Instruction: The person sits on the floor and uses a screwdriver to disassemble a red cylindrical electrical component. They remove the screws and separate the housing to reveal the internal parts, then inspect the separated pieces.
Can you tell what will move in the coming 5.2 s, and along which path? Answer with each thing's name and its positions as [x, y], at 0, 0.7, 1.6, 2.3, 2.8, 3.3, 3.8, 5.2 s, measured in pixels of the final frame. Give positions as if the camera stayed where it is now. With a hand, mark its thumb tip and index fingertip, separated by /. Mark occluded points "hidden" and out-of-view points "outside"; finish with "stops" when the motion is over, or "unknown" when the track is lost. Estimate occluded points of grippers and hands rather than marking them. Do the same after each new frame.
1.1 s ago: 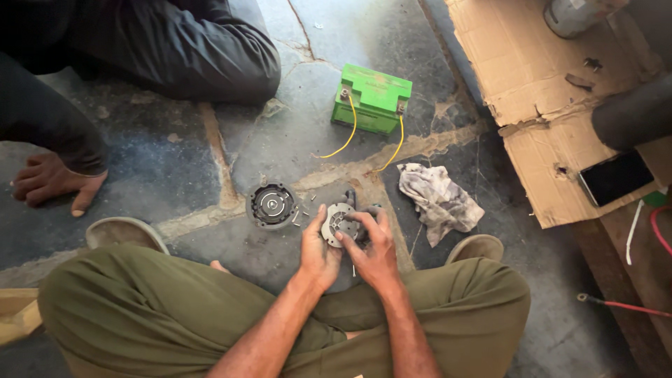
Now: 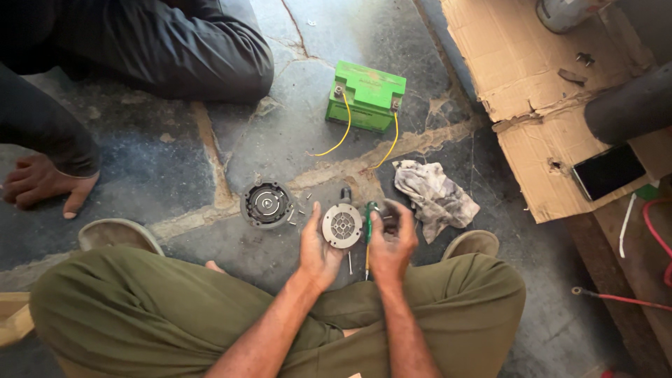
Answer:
round silver grille plate: [342, 226] [338, 225] [327, 222] [327, 222] [327, 221] [334, 211] [337, 224] [334, 220]
green-handled screwdriver: [370, 235] [370, 235] [369, 235] [388, 229] [443, 248] [535, 297] [447, 244] [339, 235]
small metal disc: [388, 222] [369, 217] [360, 234] [370, 235] stops
left hand: [315, 205]/[345, 203] [307, 204]/[342, 203] [300, 208]/[319, 205] [304, 211]/[321, 206] [315, 211]/[321, 207] [342, 212]/[310, 196] [354, 242]/[325, 193] [346, 237]/[322, 201]
right hand: [373, 214]/[386, 203] [370, 222]/[377, 214] [362, 238]/[383, 218] [401, 212]/[396, 210] [416, 223]/[421, 210] [436, 251]/[434, 221] [407, 251]/[416, 231] [350, 269]/[347, 247]

